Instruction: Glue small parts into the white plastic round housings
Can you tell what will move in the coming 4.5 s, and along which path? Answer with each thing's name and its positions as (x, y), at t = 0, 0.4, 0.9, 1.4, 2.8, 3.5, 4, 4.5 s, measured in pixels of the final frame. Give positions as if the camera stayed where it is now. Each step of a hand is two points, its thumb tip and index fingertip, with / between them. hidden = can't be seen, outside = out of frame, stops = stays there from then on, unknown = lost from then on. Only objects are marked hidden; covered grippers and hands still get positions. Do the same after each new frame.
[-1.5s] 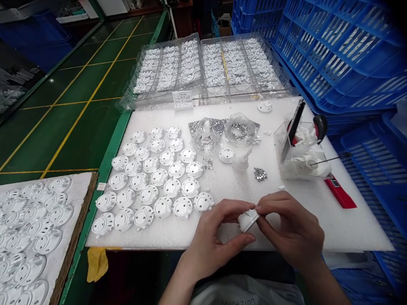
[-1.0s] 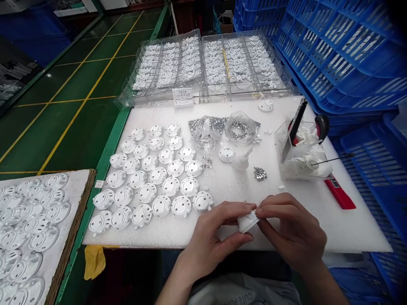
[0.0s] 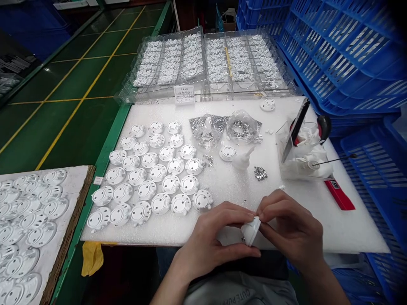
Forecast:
white round plastic housing: (251, 231) (250, 240) (236, 237) (235, 224) stops
translucent glue bottle: (241, 160) (241, 160) (241, 160) (274, 170) (282, 188) (281, 189) (282, 189) (272, 166)
left hand: (263, 263)/(261, 222) (260, 266)/(262, 229) (226, 230)/(232, 219) (223, 215)/(231, 213) (225, 212)/(235, 213) (226, 212)/(234, 212) (225, 212)/(234, 212) (221, 212)/(232, 212)
right hand: (254, 217)/(261, 226) (253, 222)/(260, 231) (240, 170)/(248, 168) (277, 170)/(271, 176) (265, 178)/(284, 203) (264, 178)/(282, 203) (265, 178)/(282, 202) (277, 168)/(257, 168)

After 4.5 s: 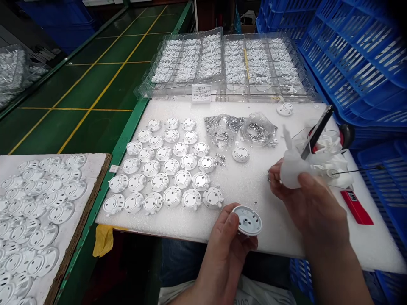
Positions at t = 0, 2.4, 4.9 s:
translucent glue bottle: (294, 168) (241, 176) (241, 176)
thin metal rod: (348, 172) hidden (318, 158)
left hand: (235, 209)/(243, 211) (232, 207)/(243, 218) (224, 203)/(239, 216)

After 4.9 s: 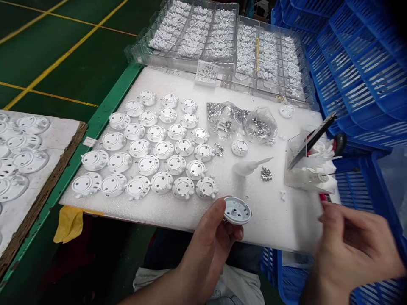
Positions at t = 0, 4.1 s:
white round plastic housing: (237, 210) (238, 220)
small white plastic part: (283, 198) (310, 216)
left hand: (224, 195)/(233, 208) (250, 226)/(238, 217)

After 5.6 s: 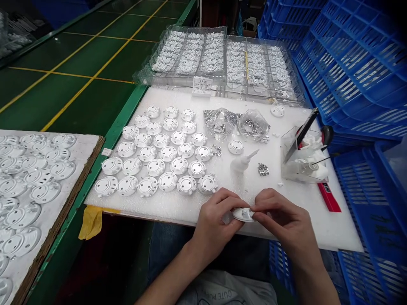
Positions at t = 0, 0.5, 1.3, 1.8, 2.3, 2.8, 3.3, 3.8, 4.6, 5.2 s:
left hand: (245, 213)/(252, 211) (245, 215)/(253, 211) (246, 214)/(254, 212) (246, 215)/(253, 214) (244, 214)/(253, 213) (242, 220)/(250, 211) (244, 218)/(251, 217) (245, 213)/(248, 209) (250, 222)/(245, 206) (254, 229)/(250, 209)

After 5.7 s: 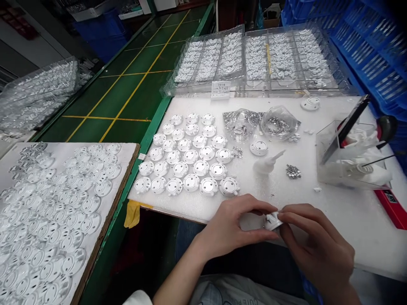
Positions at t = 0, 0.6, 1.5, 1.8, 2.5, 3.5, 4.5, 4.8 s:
white round plastic housing: (273, 221) (275, 222) (276, 223) (280, 228) (273, 229) (251, 229) (261, 230) (261, 231)
translucent glue bottle: (264, 166) (264, 166) (264, 166) (264, 166) (264, 166) (309, 182) (317, 205) (315, 204)
left hand: (288, 241)/(282, 214) (288, 242)/(283, 215) (285, 242)/(289, 218) (290, 253)/(296, 221) (281, 248)/(284, 221) (242, 219)/(247, 220) (251, 217)/(254, 221) (252, 216)/(256, 220)
right hand: (281, 220)/(275, 220) (282, 222)/(278, 219) (283, 221)/(286, 221) (286, 224)/(291, 225) (280, 221)/(279, 224) (314, 183)/(302, 185) (299, 192)/(312, 218) (299, 192)/(313, 220)

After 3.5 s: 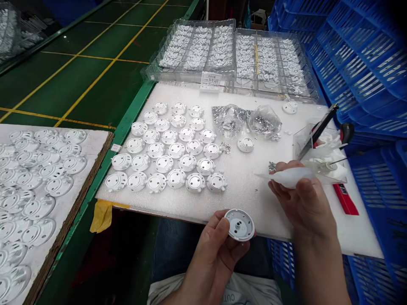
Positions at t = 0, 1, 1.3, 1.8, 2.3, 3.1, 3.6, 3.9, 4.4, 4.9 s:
white round plastic housing: (239, 225) (248, 225) (248, 226) (249, 226) (249, 225) (246, 228) (242, 229) stops
translucent glue bottle: (291, 177) (297, 198) (296, 198) (296, 198) (297, 199) (296, 173) (255, 167) (251, 164) stops
thin metal rod: (338, 161) (338, 161) (338, 161) (338, 161) (338, 161) (338, 161) hidden hidden hidden (323, 207)
left hand: (231, 215)/(234, 216) (240, 213)/(241, 216) (241, 213)/(242, 215) (241, 213)/(242, 216) (242, 213)/(242, 216) (238, 216)/(242, 217) (230, 218)/(237, 217) (226, 216)/(235, 218) (227, 217)/(238, 221) (230, 216)/(238, 220)
right hand: (300, 178)/(284, 180) (284, 186)/(291, 210) (284, 186)/(292, 212) (283, 187)/(291, 213) (284, 187)/(292, 211) (303, 178)/(281, 168) (245, 166)/(246, 162) (347, 156)/(396, 149) (351, 155)/(353, 173) (393, 191)/(363, 214)

